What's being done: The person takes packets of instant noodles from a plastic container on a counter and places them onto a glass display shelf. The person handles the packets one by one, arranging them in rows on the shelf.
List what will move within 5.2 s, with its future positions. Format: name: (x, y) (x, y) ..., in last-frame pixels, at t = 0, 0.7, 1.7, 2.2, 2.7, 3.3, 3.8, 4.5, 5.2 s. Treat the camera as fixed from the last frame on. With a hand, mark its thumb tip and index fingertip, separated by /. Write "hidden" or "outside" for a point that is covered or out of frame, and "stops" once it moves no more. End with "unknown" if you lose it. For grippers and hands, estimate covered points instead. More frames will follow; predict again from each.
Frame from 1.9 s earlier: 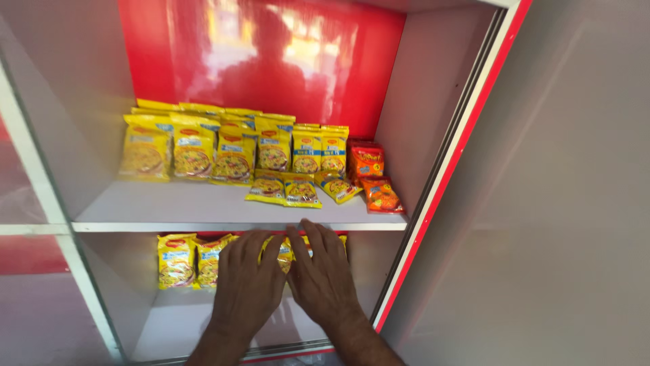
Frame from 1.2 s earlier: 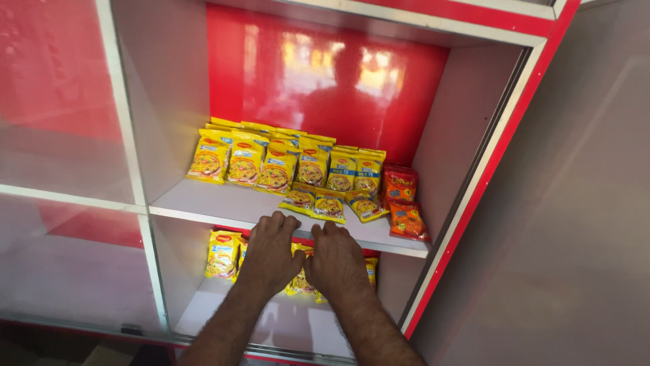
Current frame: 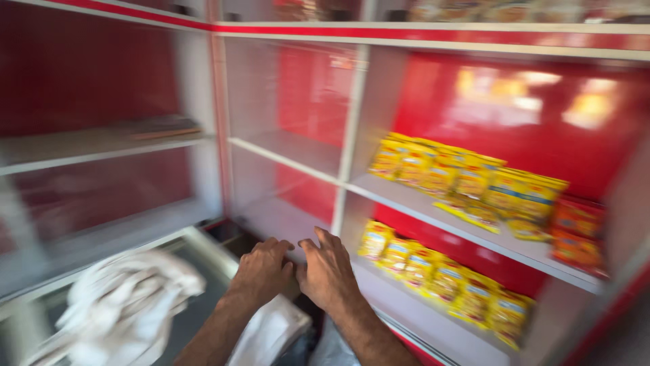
left hand: (289, 267)/(290, 249) outside unknown
right hand: (302, 267)/(303, 241) outside unknown

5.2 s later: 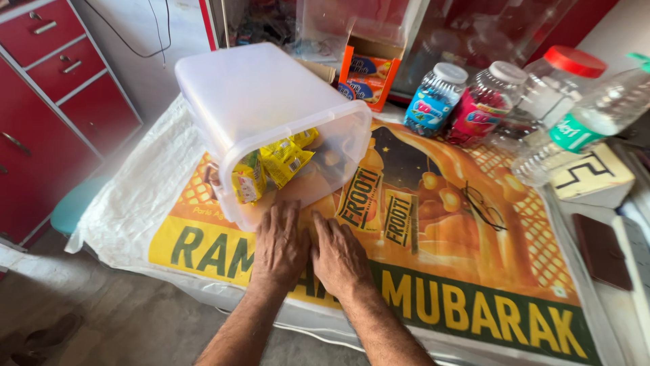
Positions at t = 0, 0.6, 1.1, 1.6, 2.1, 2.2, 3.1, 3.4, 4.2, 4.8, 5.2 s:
yellow Maggi noodle packet: (285, 162) (285, 162) (285, 162) (285, 162) (275, 162) (281, 164) (312, 189) (312, 195) (312, 188) (310, 179) (328, 171)
left hand: (303, 232)/(295, 201) (303, 227)/(288, 198) (298, 226)/(282, 196) (297, 220)/(280, 193) (303, 218)/(282, 192) (304, 218)/(282, 192) (306, 220)/(287, 187) (307, 225)/(292, 189) (303, 216)/(279, 188) (305, 220)/(285, 187) (305, 220)/(289, 186)
right hand: (318, 248)/(319, 213) (311, 229)/(316, 212) (310, 231)/(312, 206) (283, 192)/(278, 161) (291, 189)/(289, 168) (294, 196)/(298, 170) (303, 220)/(313, 184) (308, 219)/(317, 192) (304, 209)/(322, 182) (301, 205)/(321, 170) (308, 194)/(328, 174)

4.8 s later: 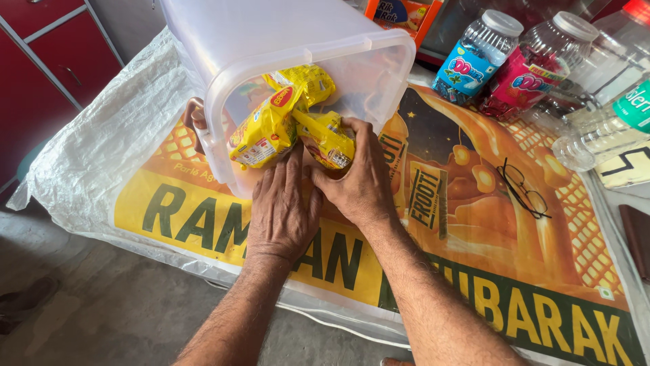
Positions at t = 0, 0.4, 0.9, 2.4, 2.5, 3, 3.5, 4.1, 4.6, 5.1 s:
yellow Maggi noodle packet: (325, 139) (349, 132) (347, 148) (339, 182) (345, 180) (354, 180) (346, 183) (420, 188) (501, 268) (430, 261)
left hand: (317, 189)/(295, 142) (316, 189)/(302, 142) (327, 190)/(306, 176) (333, 206)/(309, 154) (333, 199)/(312, 157) (329, 196)/(312, 168) (339, 206)/(320, 169) (425, 333)/(374, 206) unknown
right hand: (312, 169)/(345, 127) (322, 157)/(349, 135) (340, 162)/(362, 147) (340, 191)/(345, 126) (335, 184)/(375, 118) (355, 185)/(382, 171) (365, 182)/(364, 177) (489, 192)/(432, 152) outside/(511, 145) (594, 192)/(457, 119)

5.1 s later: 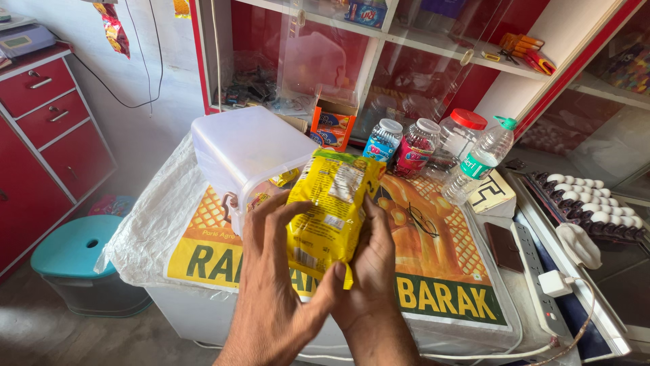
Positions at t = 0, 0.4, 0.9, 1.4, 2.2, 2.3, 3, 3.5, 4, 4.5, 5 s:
yellow Maggi noodle packet: (330, 213) (321, 210) (320, 208) (310, 212) (305, 214) (304, 216) outside hidden hidden hidden outside
left hand: (339, 270)/(303, 204) (336, 251)/(295, 188) (338, 256)/(296, 174) (316, 236)/(284, 180) (326, 272)/(279, 179) (325, 279)/(277, 179) outside unknown
right hand: (372, 195)/(338, 182) (365, 192)/(329, 182) (351, 190)/(316, 183) (341, 189)/(316, 184) (331, 194)/(314, 185) (330, 194)/(312, 186) outside unknown

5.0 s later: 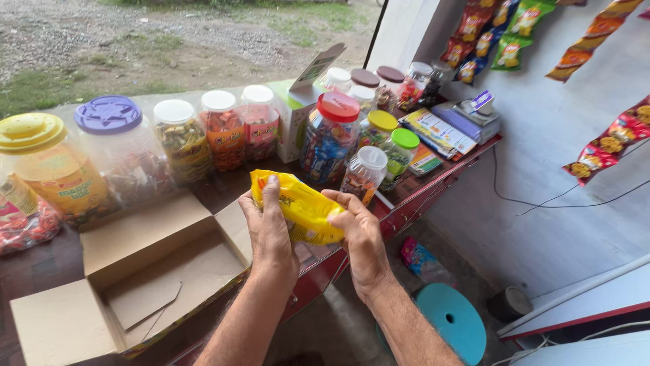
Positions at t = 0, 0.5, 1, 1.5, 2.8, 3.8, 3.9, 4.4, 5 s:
yellow Maggi noodle packet: (300, 208) (282, 195) (281, 192) (282, 186) (319, 185) (633, 347) outside outside hidden
left hand: (269, 181)/(267, 184) (243, 176)/(247, 180) (244, 177)/(246, 184) (243, 168)/(246, 173) (303, 142)/(314, 148) outside/(607, 269) outside unknown
right hand: (333, 215)/(323, 196) (328, 197)/(317, 189) (325, 189)/(324, 193) (329, 183)/(328, 189) (316, 180)/(338, 164) outside outside unknown

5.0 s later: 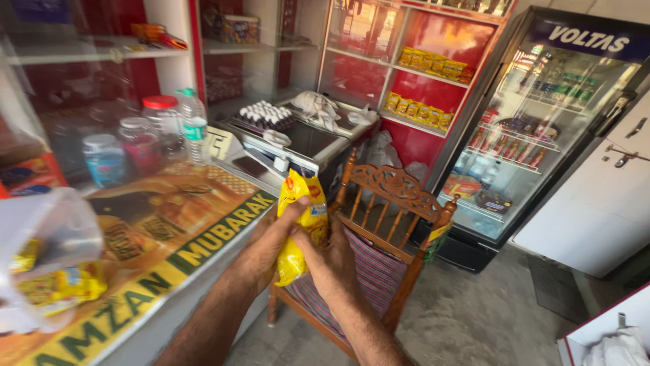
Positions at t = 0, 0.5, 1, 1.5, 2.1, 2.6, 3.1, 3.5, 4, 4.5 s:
yellow Maggi noodle packet: (300, 224) (417, 191) (475, 174) (481, 153) (483, 137) (472, 129) (453, 115) (442, 107) (426, 96) (407, 96)
left hand: (301, 202)/(304, 202) (407, 166)/(423, 177) (470, 153)/(467, 159) (477, 135)/(480, 137) (482, 125)/(473, 128) (467, 116)/(467, 118) (453, 109)/(446, 113) (440, 100)/(436, 106) (422, 95)/(419, 99) (404, 96)/(402, 99)
right hand: (295, 231)/(313, 210) (420, 201)/(418, 184) (471, 183)/(474, 174) (486, 149)/(478, 153) (492, 130)/(481, 134) (475, 127)/(468, 128) (461, 109)/(451, 113) (448, 102)/(439, 105) (430, 94)/(427, 94) (407, 99)/(409, 100)

